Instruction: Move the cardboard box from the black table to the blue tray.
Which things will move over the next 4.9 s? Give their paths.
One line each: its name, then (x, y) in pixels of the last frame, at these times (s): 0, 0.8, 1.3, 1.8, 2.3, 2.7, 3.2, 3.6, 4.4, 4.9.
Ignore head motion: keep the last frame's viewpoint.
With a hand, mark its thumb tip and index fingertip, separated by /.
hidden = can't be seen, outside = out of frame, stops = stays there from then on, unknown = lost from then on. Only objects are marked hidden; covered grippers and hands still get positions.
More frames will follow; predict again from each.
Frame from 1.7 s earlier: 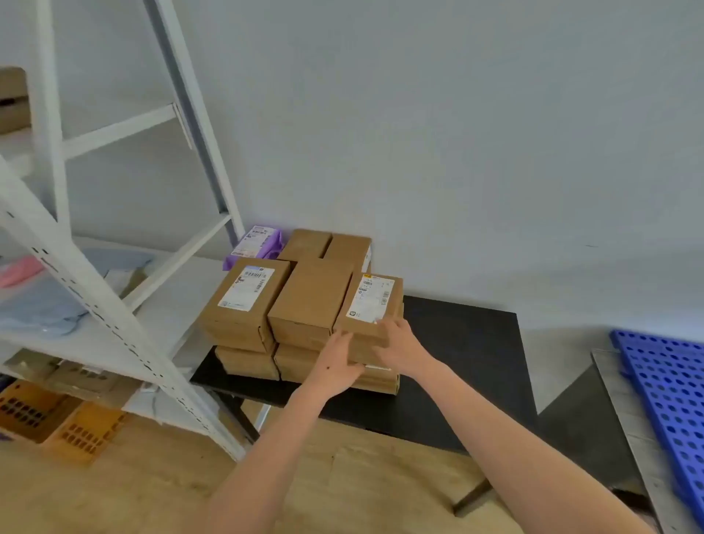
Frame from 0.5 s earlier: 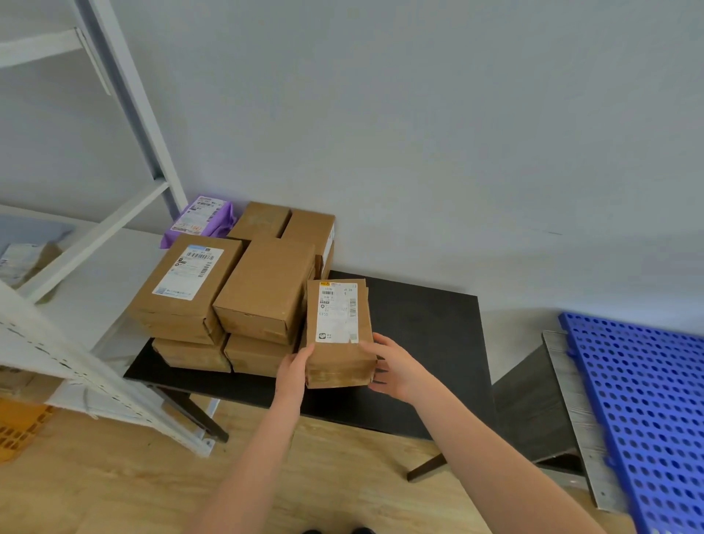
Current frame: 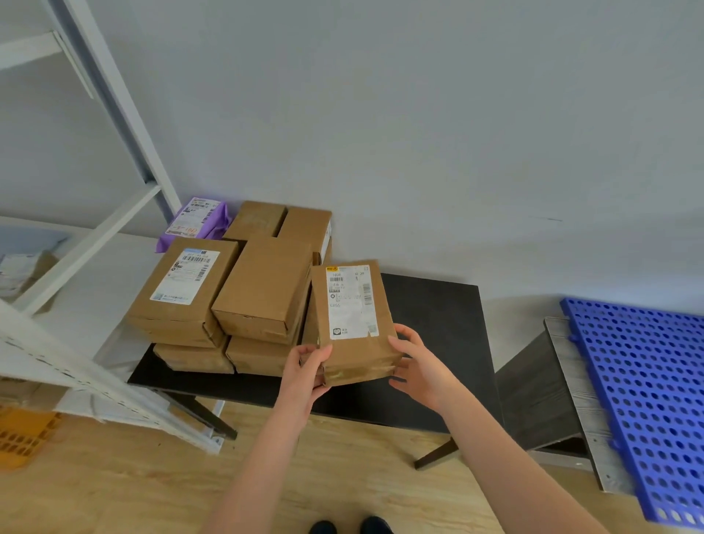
small cardboard box with yellow-marked label: (353, 322) (518, 314) outside outside outside outside outside outside outside outside
left hand: (331, 347)/(322, 349) (489, 344)/(463, 324) outside/(692, 402) outside outside outside outside outside outside outside
right hand: (382, 341)/(385, 329) (584, 399)/(587, 363) outside outside outside outside outside outside outside outside

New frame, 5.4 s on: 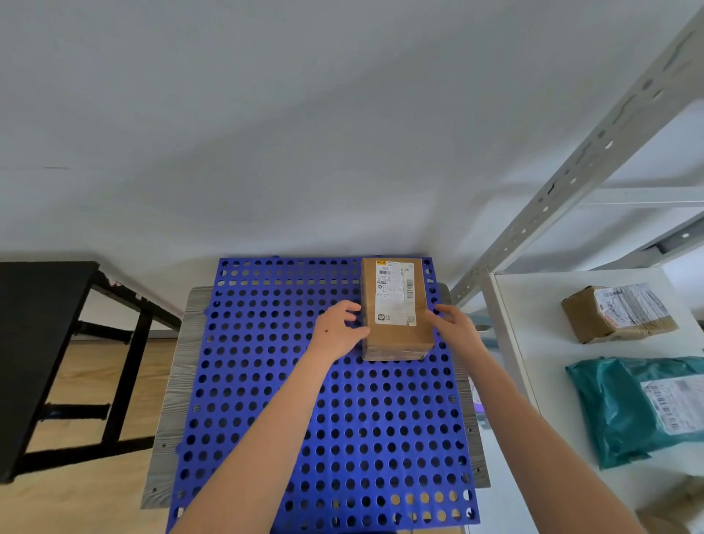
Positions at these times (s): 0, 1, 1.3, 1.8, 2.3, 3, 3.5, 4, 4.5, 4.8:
left hand: (368, 326)/(360, 306) (179, 401)/(179, 392) (10, 492)/(8, 482) outside outside outside outside outside outside outside
right hand: (424, 311)/(435, 306) (282, 350)/(272, 340) (146, 422)/(134, 414) outside outside outside outside outside outside outside

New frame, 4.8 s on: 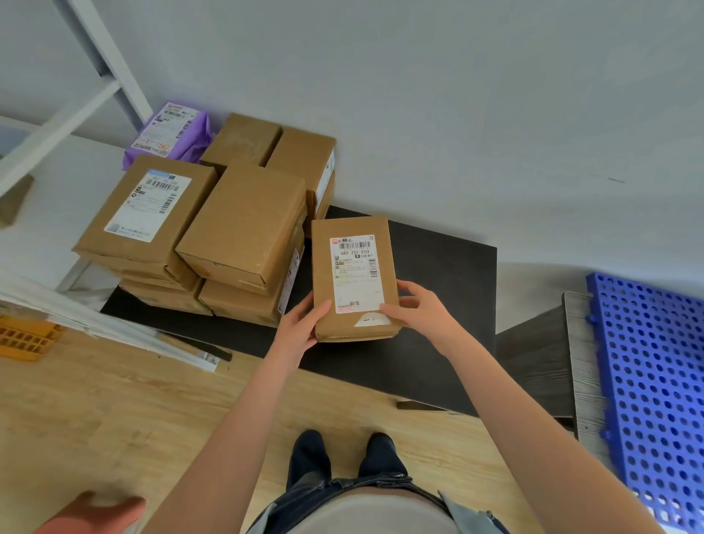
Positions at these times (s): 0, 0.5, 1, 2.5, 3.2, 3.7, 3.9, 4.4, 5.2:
cardboard box with label and torn sticker: (354, 277) (365, 259) (408, 256) outside outside outside outside outside outside
left hand: (332, 303)/(320, 292) (325, 301)/(318, 271) (342, 298)/(346, 258) outside outside outside outside outside outside
right hand: (377, 303)/(389, 279) (404, 305)/(407, 275) (438, 324)/(452, 285) outside outside outside outside outside outside

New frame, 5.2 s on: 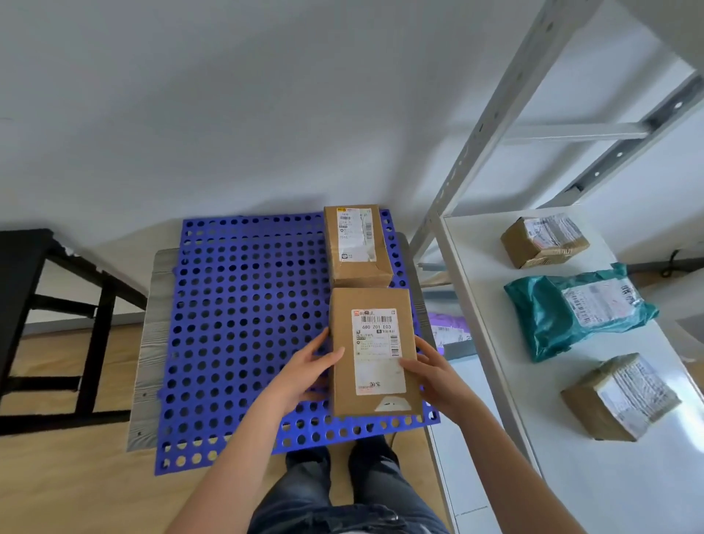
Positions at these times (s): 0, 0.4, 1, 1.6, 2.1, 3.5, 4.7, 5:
cardboard box with label and torn sticker: (374, 350) (376, 346) (374, 343) (374, 341) (371, 333) stops
left hand: (344, 347)/(327, 328) (349, 336)/(334, 326) (347, 331)/(332, 325) (344, 333)/(337, 325) (321, 333)/(322, 327) outside outside outside
right hand: (395, 364)/(397, 339) (396, 350)/(398, 330) (397, 343)/(401, 321) (396, 338)/(403, 318) (403, 317)/(403, 287) outside outside outside

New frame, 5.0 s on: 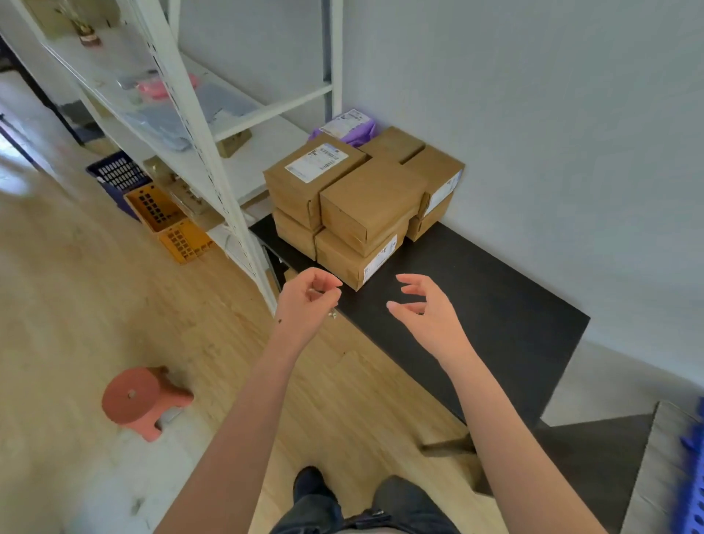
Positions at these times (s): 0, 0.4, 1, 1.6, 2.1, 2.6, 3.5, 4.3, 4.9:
plain-topped cardboard box: (373, 203) (373, 203) (373, 194) (378, 216) (390, 204) (400, 171) (452, 239) (605, 484) outside
left hand: (337, 291)/(339, 286) (327, 247)/(328, 239) (342, 205)/(342, 188) (351, 219)/(343, 218) (350, 204)/(348, 201) (346, 178)/(355, 154) (376, 234)/(406, 200) (511, 476)/(545, 414) outside
right hand: (385, 299)/(396, 274) (363, 267)/(376, 248) (355, 213)/(399, 195) (368, 225)/(404, 221) (392, 222)/(408, 220) (398, 194)/(425, 190) (427, 275)/(471, 274) outside outside

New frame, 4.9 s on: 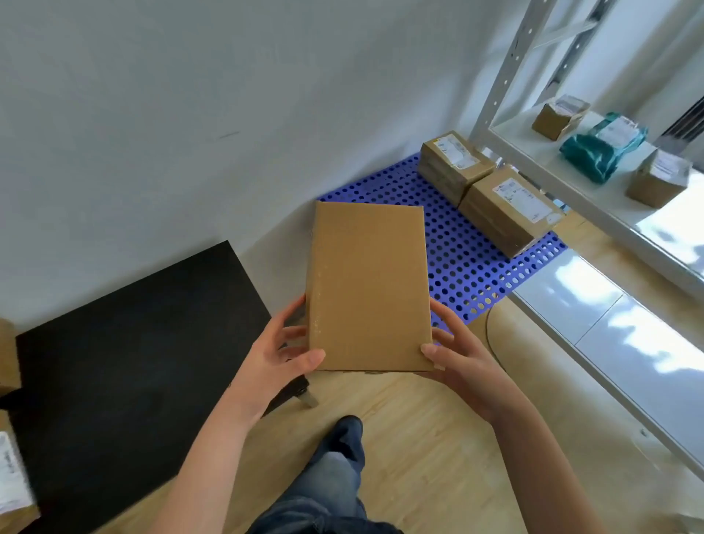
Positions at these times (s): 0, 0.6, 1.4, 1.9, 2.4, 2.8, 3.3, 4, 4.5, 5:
plain-topped cardboard box: (368, 286) (431, 195) (491, 171) (459, 161) (448, 158) (429, 158) (431, 166) (430, 170) (442, 160) (457, 151)
left hand: (326, 356)/(309, 295) (401, 236)/(381, 209) (470, 202)/(443, 206) (444, 185)/(423, 191) (435, 185)/(411, 193) (421, 180)/(402, 187) (425, 188)/(399, 191) (434, 191)/(396, 190) (436, 187)/(410, 185) (451, 198)/(450, 189)
right hand: (418, 349)/(416, 298) (463, 245)/(462, 218) (528, 193)/(504, 180) (486, 185)/(470, 171) (480, 177)/(463, 169) (486, 156)/(475, 145) (475, 178)/(468, 158) (475, 170)/(468, 161) (480, 167)/(470, 158) (475, 174)/(461, 177)

